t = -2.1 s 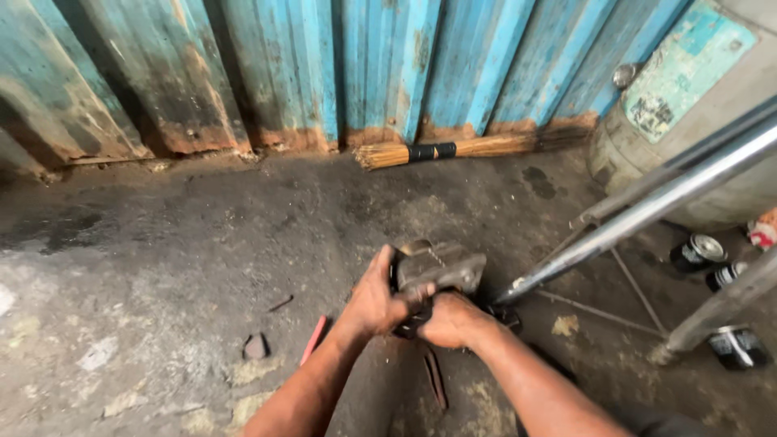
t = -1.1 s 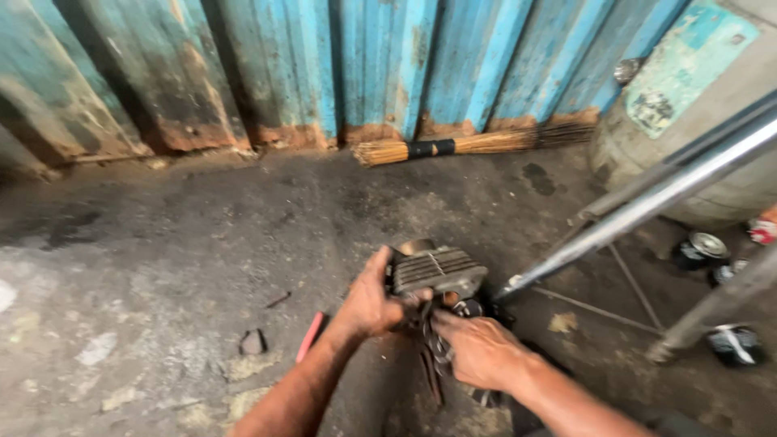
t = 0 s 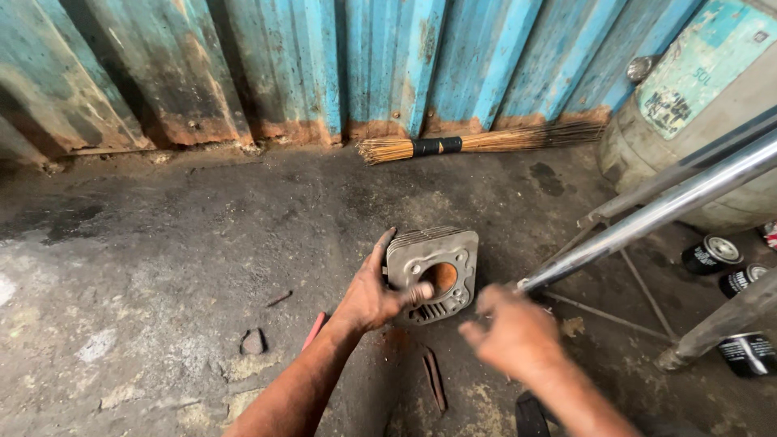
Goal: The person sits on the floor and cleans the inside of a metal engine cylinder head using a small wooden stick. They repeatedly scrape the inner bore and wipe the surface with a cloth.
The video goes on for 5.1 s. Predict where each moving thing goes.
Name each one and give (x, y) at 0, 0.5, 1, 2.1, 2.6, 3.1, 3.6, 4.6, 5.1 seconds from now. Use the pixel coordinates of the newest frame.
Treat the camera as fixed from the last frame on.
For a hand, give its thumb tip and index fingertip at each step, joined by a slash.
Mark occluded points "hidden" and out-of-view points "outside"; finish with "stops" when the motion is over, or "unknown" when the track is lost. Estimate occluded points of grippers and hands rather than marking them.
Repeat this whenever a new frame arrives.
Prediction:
finned metal engine cylinder head: (431, 274) (430, 286) (389, 289) (395, 282) (394, 283) (402, 287) (395, 286) stops
black cloth with white stripes: (485, 342) (511, 330) stops
small brown wooden stick: (435, 380) (429, 361) (416, 307) hidden hidden hidden (401, 301) (410, 309) (408, 297)
left hand: (426, 290)/(389, 229) (409, 307)/(405, 236) (387, 272)/(381, 246) (386, 272)/(379, 251) (388, 274)/(379, 252) stops
right hand: (466, 339)/(485, 317) (442, 371)/(429, 349) (423, 316)/(412, 298) (373, 356)/(379, 304) (382, 351)/(382, 299) (410, 361)/(398, 297) (406, 352)/(399, 301) (397, 366)/(401, 299) (410, 348)/(406, 296)

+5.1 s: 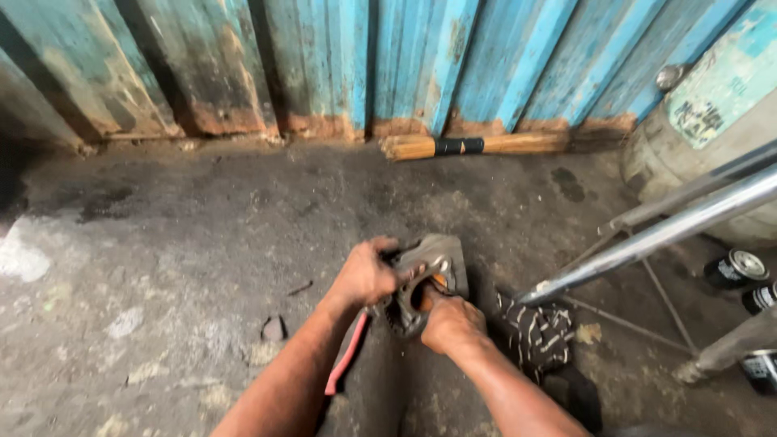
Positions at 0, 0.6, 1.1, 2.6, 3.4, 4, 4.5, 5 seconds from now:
small brown wooden stick: (435, 291) (443, 301) (431, 294) (438, 299) (435, 310) (443, 303) stops
right hand: (435, 341)/(431, 290) (432, 355)/(435, 292) (433, 337)/(433, 278) (429, 354)/(428, 294) (398, 358)/(419, 296) (411, 360)/(431, 291) (422, 359)/(427, 288) (442, 363)/(435, 296)

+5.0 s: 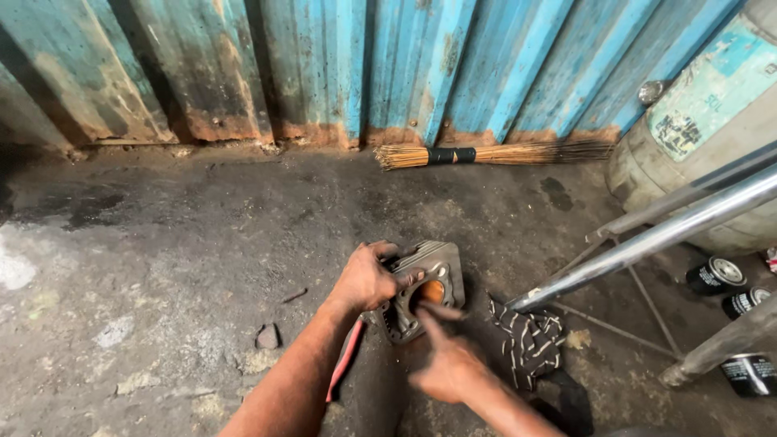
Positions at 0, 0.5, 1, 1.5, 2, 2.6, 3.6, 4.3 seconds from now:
finned metal engine cylinder head: (420, 289) (417, 289) (421, 290) (424, 288) (423, 288) (424, 294) (432, 299) (439, 297)
black cloth with white stripes: (529, 340) (529, 340) (490, 344) (456, 321) (454, 318) (540, 366) stops
small brown wooden stick: (441, 311) (404, 362) (381, 415) (381, 415) (381, 415) (381, 415) (434, 317) (438, 321)
left hand: (421, 277)/(406, 253) (416, 277)/(401, 255) (419, 278)/(406, 253) (421, 277)/(406, 255) (421, 279)/(407, 253) (422, 280)/(407, 254) (433, 285)/(426, 263) (436, 284)/(424, 263)
right hand: (437, 374)/(430, 307) (430, 387)/(423, 330) (473, 315)/(483, 311) (454, 344)/(437, 314) (443, 344)/(426, 308) (396, 417)/(408, 386) (451, 336)/(440, 308) (448, 335)/(439, 322)

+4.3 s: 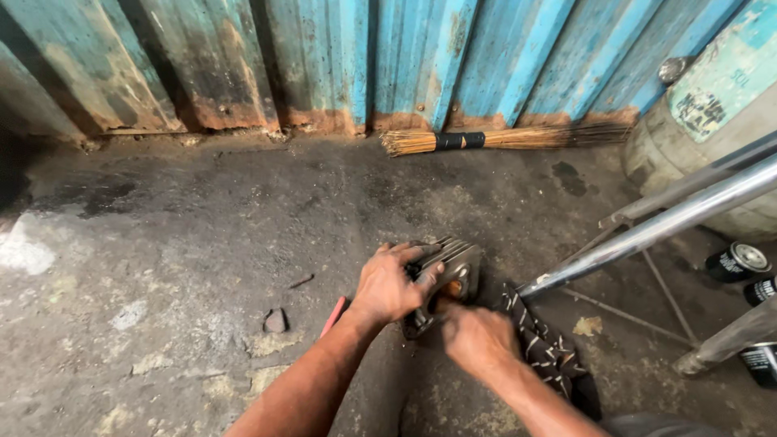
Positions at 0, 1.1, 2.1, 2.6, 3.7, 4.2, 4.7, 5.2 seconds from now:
finned metal engine cylinder head: (442, 282) (444, 284) (444, 285) (444, 286) (442, 284) (437, 285) (425, 286) (422, 283)
small brown wooden stick: (442, 307) (440, 308) (442, 306) (441, 306) (435, 319) (438, 306) (473, 303) (425, 296)
left hand: (439, 269)/(427, 248) (442, 273)/(435, 249) (441, 272)/(433, 248) (441, 274)/(433, 250) (438, 270)/(428, 247) (434, 271)/(427, 246) (415, 273)/(414, 243) (404, 272)/(405, 245)
right hand: (451, 321)/(442, 308) (450, 325)/(443, 313) (444, 323)/(441, 313) (442, 322)/(433, 312) (432, 360)/(434, 306) (447, 345)/(433, 302) (468, 311)/(459, 303) (425, 348)/(421, 297)

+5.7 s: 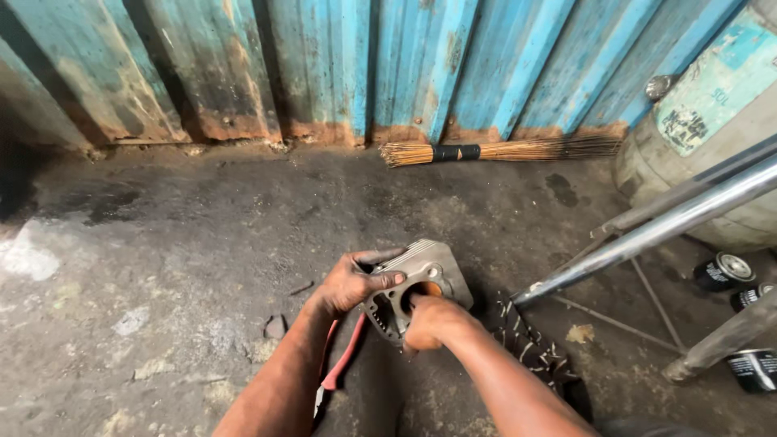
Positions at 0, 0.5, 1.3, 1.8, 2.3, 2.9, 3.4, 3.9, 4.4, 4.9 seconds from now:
finned metal engine cylinder head: (420, 286) (416, 291) (424, 298) (421, 292) (415, 294) (412, 292) (413, 297) (409, 299) (415, 296) (399, 301)
small brown wooden stick: (418, 295) (450, 314) (428, 315) (421, 301) (412, 305) (411, 303) (415, 306) (417, 312) (416, 308) (457, 307)
left hand: (402, 282)/(405, 254) (404, 277)/(407, 252) (408, 283)/(410, 257) (401, 285)/(405, 259) (398, 281)/(402, 255) (395, 283)/(400, 257) (400, 285)/(404, 258) (397, 285)/(400, 258) (399, 286)/(402, 260) (378, 301)/(372, 273)
right hand: (408, 347)/(415, 303) (443, 314)/(446, 307) (410, 367)/(421, 312) (384, 339)/(401, 313) (391, 356)/(409, 308) (391, 351)/(405, 304) (403, 363)/(416, 310) (406, 379)/(422, 313) (386, 357)/(414, 308) (454, 316)/(456, 308)

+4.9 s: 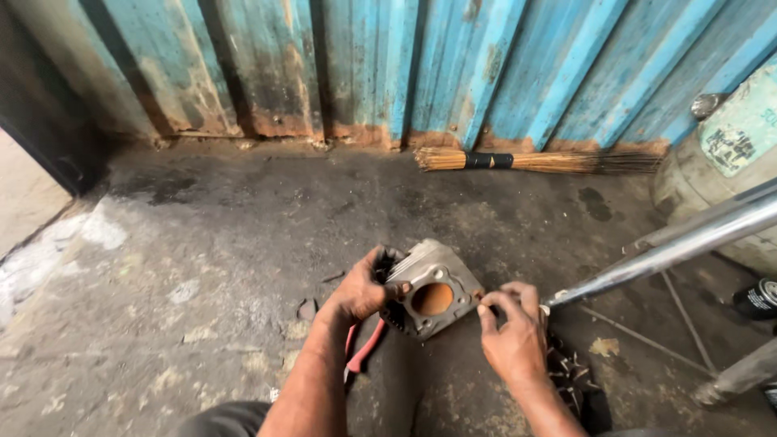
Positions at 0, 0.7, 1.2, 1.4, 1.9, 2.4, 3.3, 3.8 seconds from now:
finned metal engine cylinder head: (429, 289) (421, 273) (428, 285) (441, 277) stops
small brown wooden stick: (483, 300) (449, 275) (456, 290) (463, 286) (461, 292) (456, 298) (456, 298) (451, 302)
left hand: (408, 287)/(405, 261) (423, 284)/(393, 254) (413, 303)/(407, 268) (423, 302)/(417, 264) stops
right hand: (480, 308)/(482, 300) (461, 288)/(456, 277) (466, 307)/(459, 290) (465, 305)/(461, 287) (463, 305)/(459, 292) (463, 304)/(455, 295) (459, 308)/(454, 298) (460, 313)/(451, 300)

